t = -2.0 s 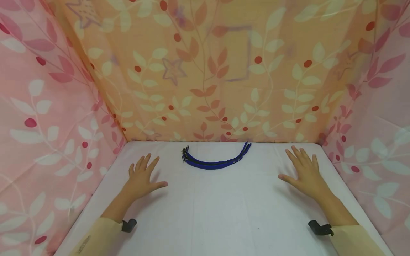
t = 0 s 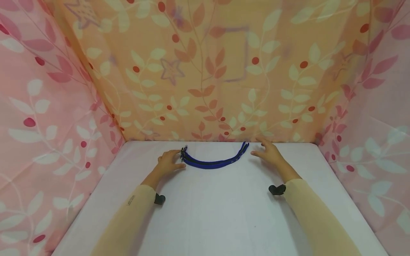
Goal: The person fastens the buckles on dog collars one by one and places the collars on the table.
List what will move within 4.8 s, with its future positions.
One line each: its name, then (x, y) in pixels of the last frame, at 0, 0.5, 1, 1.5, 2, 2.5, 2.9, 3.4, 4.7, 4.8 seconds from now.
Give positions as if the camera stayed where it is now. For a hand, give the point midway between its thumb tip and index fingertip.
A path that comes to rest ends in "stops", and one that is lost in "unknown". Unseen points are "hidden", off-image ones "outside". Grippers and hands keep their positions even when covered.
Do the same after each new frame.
blue dog collar with metal buckle: (213, 167) (213, 167) (212, 168) (212, 173) (213, 175) (213, 177) (216, 182) (216, 188) (227, 209) (227, 203)
left hand: (181, 158) (183, 159) (183, 160) (179, 163) (180, 164) (181, 165) (181, 168) (175, 175) (186, 181) (188, 177)
right hand: (253, 145) (248, 145) (248, 146) (247, 148) (247, 152) (246, 152) (247, 156) (255, 163) (270, 168) (271, 168)

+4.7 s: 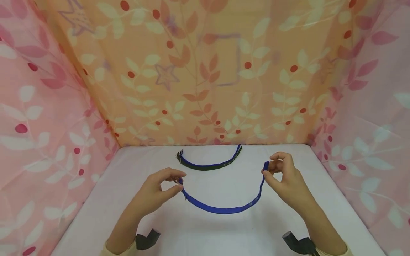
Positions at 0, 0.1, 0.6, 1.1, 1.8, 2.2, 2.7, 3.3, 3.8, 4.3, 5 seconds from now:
blue dog collar with metal buckle: (224, 210) (225, 204) (232, 211) (233, 215) (234, 221) (235, 225) (234, 230) (233, 230) (228, 226) (224, 217) (222, 220)
left hand: (183, 184) (185, 180) (198, 186) (207, 192) (212, 198) (213, 199) (217, 204) (219, 210) (216, 206) (208, 192) (216, 202)
right hand: (266, 168) (266, 168) (254, 177) (238, 192) (230, 205) (228, 206) (226, 209) (224, 213) (225, 209) (232, 200) (225, 206)

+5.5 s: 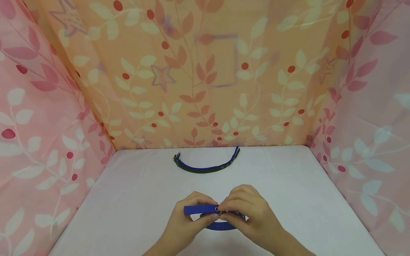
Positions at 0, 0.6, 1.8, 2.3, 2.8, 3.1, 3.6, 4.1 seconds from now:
blue dog collar with metal buckle: (220, 226) (220, 225) (214, 221) (216, 229) (220, 231) (221, 231) (215, 232) (211, 229)
left hand: (216, 212) (211, 205) (201, 197) (211, 208) (220, 213) (222, 217) (219, 212) (217, 205)
right hand: (219, 215) (220, 212) (222, 209) (218, 214) (221, 209) (224, 205) (224, 204) (231, 198)

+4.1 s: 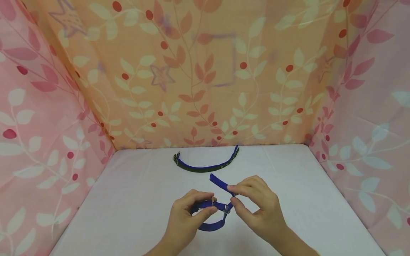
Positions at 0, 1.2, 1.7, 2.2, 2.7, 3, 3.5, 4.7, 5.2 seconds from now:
blue dog collar with metal buckle: (210, 227) (202, 232) (203, 234) (206, 236) (209, 233) (209, 228) (212, 229) (219, 227) (218, 225)
left hand: (216, 203) (210, 201) (213, 203) (216, 209) (218, 209) (216, 207) (219, 210) (215, 207) (207, 201)
right hand: (229, 196) (230, 202) (225, 202) (222, 204) (220, 205) (223, 207) (222, 211) (222, 209) (223, 208)

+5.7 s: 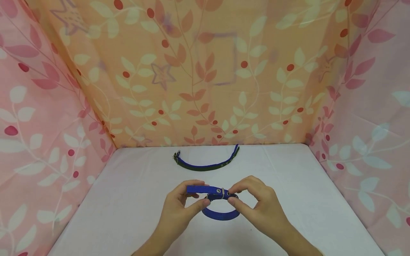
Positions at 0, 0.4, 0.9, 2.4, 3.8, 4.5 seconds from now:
blue dog collar with metal buckle: (220, 216) (220, 217) (221, 221) (212, 224) (210, 218) (206, 211)
left hand: (207, 193) (213, 200) (215, 203) (217, 208) (213, 202) (201, 194)
right hand: (228, 198) (228, 198) (227, 199) (222, 204) (226, 201) (227, 204)

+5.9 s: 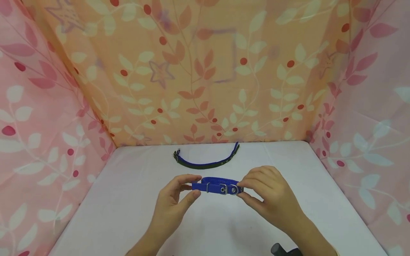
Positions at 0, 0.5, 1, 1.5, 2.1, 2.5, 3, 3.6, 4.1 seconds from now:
blue dog collar with metal buckle: (218, 181) (219, 173) (219, 169) (217, 163) (213, 162) (202, 169) (184, 170) (168, 168) (165, 170)
left hand: (198, 185) (203, 186) (202, 187) (199, 185) (194, 186) (186, 191) (168, 190) (153, 187) (150, 185)
right hand: (238, 191) (238, 195) (238, 192) (239, 182) (233, 181) (218, 188) (198, 186) (179, 181) (174, 181)

